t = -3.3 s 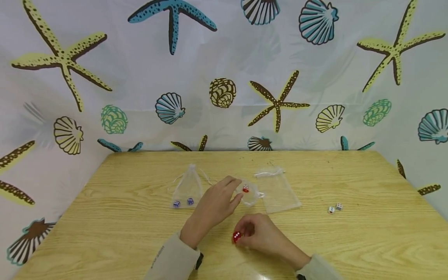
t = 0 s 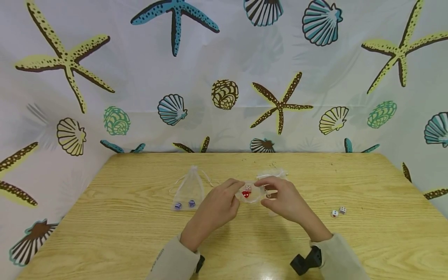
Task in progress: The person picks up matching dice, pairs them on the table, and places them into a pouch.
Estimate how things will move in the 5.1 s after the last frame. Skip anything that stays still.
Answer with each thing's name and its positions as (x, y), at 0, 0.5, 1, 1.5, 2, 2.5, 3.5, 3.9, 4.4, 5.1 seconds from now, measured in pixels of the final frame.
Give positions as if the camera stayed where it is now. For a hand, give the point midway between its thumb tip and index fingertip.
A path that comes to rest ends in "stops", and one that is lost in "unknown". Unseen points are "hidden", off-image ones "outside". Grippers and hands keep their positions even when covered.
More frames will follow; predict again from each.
sheer white drawstring pouch: (249, 194) (250, 193) (248, 191) (246, 192) (245, 191) (244, 191) (258, 192) (258, 192) (256, 191) (259, 193)
left hand: (228, 185) (228, 182) (223, 181) (219, 180) (212, 181) (209, 178) (196, 172) (204, 177) (222, 186) (230, 194)
right hand: (243, 187) (248, 181) (253, 182) (258, 180) (261, 179) (264, 178) (281, 172) (281, 172) (271, 168) (259, 155)

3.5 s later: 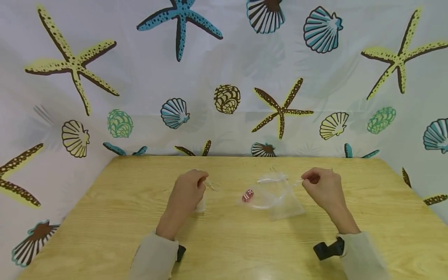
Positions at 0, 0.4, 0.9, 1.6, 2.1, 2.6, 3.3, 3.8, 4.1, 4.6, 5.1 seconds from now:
sheer white drawstring pouch: (259, 195) (260, 195) (256, 193) (253, 199) (257, 200) (258, 198) (253, 185) (247, 183) (245, 184) (244, 182) (247, 182)
left hand: (198, 175) (205, 179) (223, 189) (231, 197) (232, 202) (234, 205) (229, 197) (205, 181) (197, 173) (204, 171) (207, 177)
right hand: (283, 175) (282, 175) (272, 171) (261, 158) (265, 156) (265, 155) (259, 148) (257, 156) (256, 165) (256, 173) (264, 172)

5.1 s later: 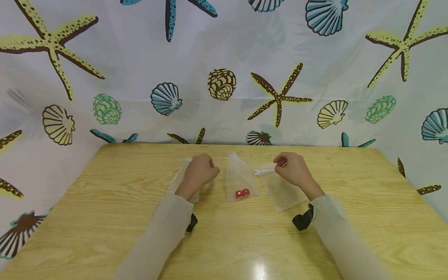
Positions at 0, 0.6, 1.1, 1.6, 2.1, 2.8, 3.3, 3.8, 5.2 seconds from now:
white die: hidden (330, 208) (330, 208) (330, 208) (330, 206) (330, 207) (330, 208) (327, 209) (265, 233)
left hand: (201, 168) (220, 164) (251, 171) (262, 180) (262, 194) (260, 192) stops
right hand: (259, 163) (288, 175) (305, 188) (310, 194) (305, 199) (307, 202) (306, 202) (303, 204) (249, 225)

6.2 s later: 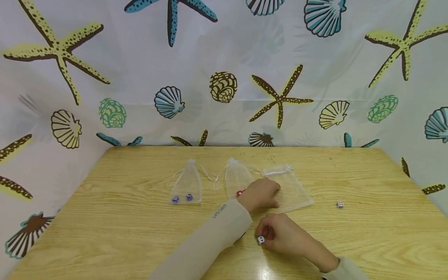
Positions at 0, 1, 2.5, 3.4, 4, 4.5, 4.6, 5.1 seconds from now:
white die: (339, 205) (339, 205) (341, 206) (334, 208) (309, 215) (287, 222) (283, 223) (269, 234)
right hand: (245, 231) (284, 216) (317, 199) (310, 203) (287, 210) (269, 216) (265, 217) (253, 226)

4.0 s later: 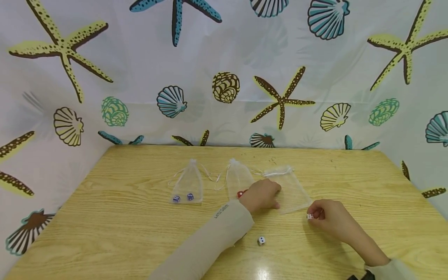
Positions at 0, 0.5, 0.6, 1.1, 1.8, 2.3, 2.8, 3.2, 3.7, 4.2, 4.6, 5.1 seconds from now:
sheer white drawstring pouch: (291, 190) (291, 190) (291, 190) (291, 190) (291, 190) (292, 191) (293, 199) (294, 189) (286, 185) (272, 183) (261, 181) (252, 184)
white die: (310, 216) (288, 223) (284, 223) (270, 235) (268, 240) stops
left hand: (261, 194) (261, 195) (261, 195) (261, 194) (261, 195) (261, 195) (260, 190) (261, 187) (255, 181) (241, 180) (234, 181) (229, 183)
right hand: (288, 211) (270, 216) (266, 218) (254, 227) (252, 231) (252, 231) (251, 231) (252, 230) (251, 231) (252, 231) (252, 232) (256, 225)

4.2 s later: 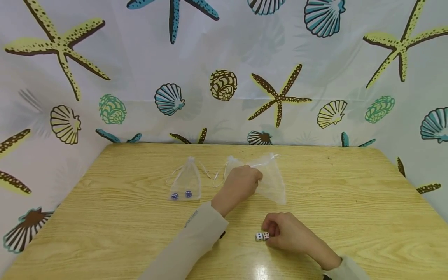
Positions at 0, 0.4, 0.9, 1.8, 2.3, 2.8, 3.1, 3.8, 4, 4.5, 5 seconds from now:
sheer white drawstring pouch: (270, 180) (259, 178) (250, 181) (251, 188) (255, 194) (259, 190) (262, 190) (257, 189) stops
left hand: (239, 177) (232, 178) (227, 180) (229, 186) (230, 190) (232, 187) (230, 177) (222, 163) (222, 165) (225, 173) (227, 174)
right hand: (250, 228) (249, 228) (253, 222) (252, 173) (248, 178) (253, 175) (256, 172) (252, 173) (251, 173) (251, 173) (254, 166)

